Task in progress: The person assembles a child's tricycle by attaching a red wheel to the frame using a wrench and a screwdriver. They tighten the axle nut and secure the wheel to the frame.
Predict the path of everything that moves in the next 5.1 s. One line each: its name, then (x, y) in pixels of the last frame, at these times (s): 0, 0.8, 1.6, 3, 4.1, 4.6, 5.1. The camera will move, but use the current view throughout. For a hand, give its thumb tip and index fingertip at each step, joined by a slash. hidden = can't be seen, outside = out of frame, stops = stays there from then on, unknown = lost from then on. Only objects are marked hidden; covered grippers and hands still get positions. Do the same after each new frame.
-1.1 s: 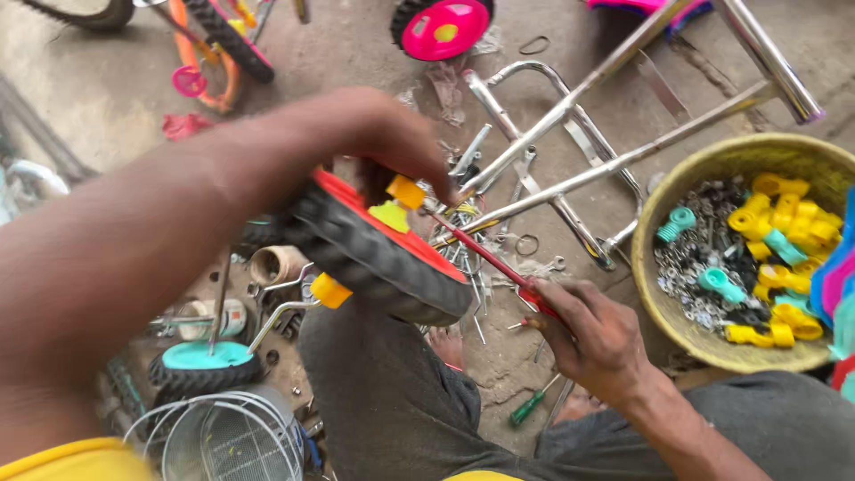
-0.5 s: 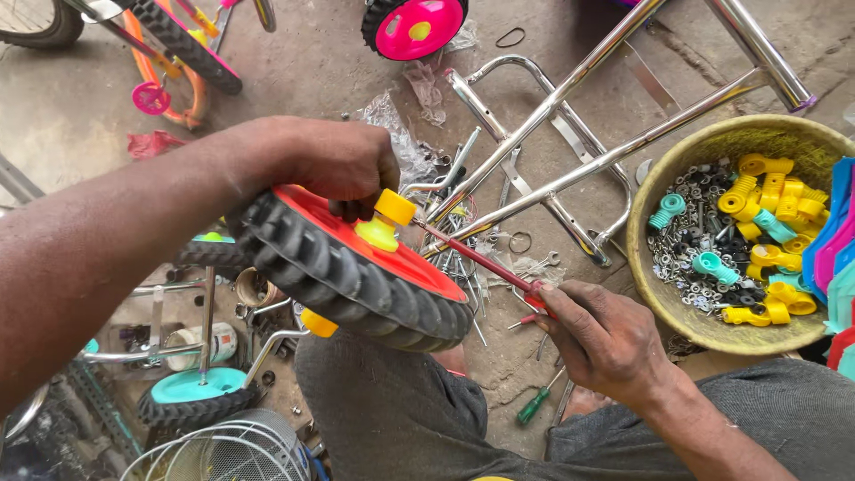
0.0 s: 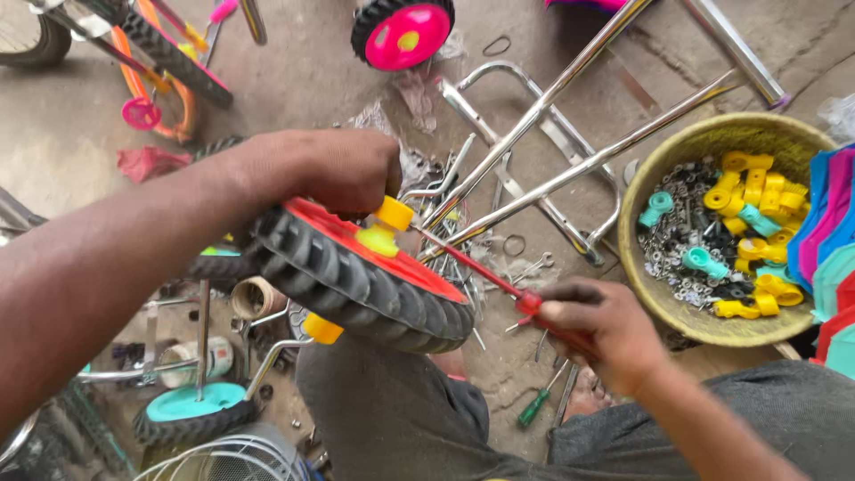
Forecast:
red wheel with black tyre on chrome fork: (361, 274) (360, 246) (394, 185) (417, 188) (465, 212) (437, 201) (437, 201)
red screwdriver: (514, 293) (506, 281) (546, 294) (562, 318) (562, 318) (562, 318) hidden
left hand: (365, 196)/(375, 209) (367, 181)/(374, 202) (296, 295)/(314, 327) (354, 299)/(358, 293) (529, 310)/(517, 291) outside outside
right hand: (546, 311)/(548, 287) (542, 302)/(524, 283) (558, 304)/(551, 285) (470, 310)/(490, 252) (608, 234)/(629, 210) outside outside

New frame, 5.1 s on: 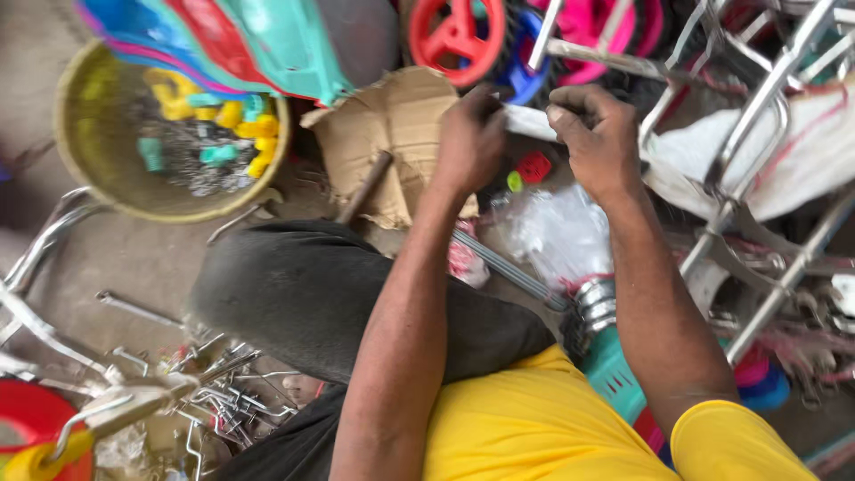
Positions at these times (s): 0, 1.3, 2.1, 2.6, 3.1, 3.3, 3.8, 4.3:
red plastic pedal: (533, 167) (433, 147) (412, 146) (410, 139) (416, 120) (421, 104) (244, 115) (138, 414)
white woven sack: (728, 158) (631, 137) (631, 137) (631, 137) (631, 137) (631, 137) (631, 137) hidden
left hand: (505, 110)/(502, 101) (440, 131)/(424, 131) (409, 126)/(399, 139) (406, 120)/(395, 131) (404, 97)/(408, 106) (408, 96)/(410, 90) (230, 115)/(231, 95) (152, 409)/(96, 396)
right hand: (551, 117)/(549, 105) (438, 164)/(441, 145) (464, 128)/(463, 96) (469, 119)/(459, 101) (480, 130)/(474, 110) (475, 142)/(468, 118) (446, 146)/(462, 130) (274, 158)/(232, 132)

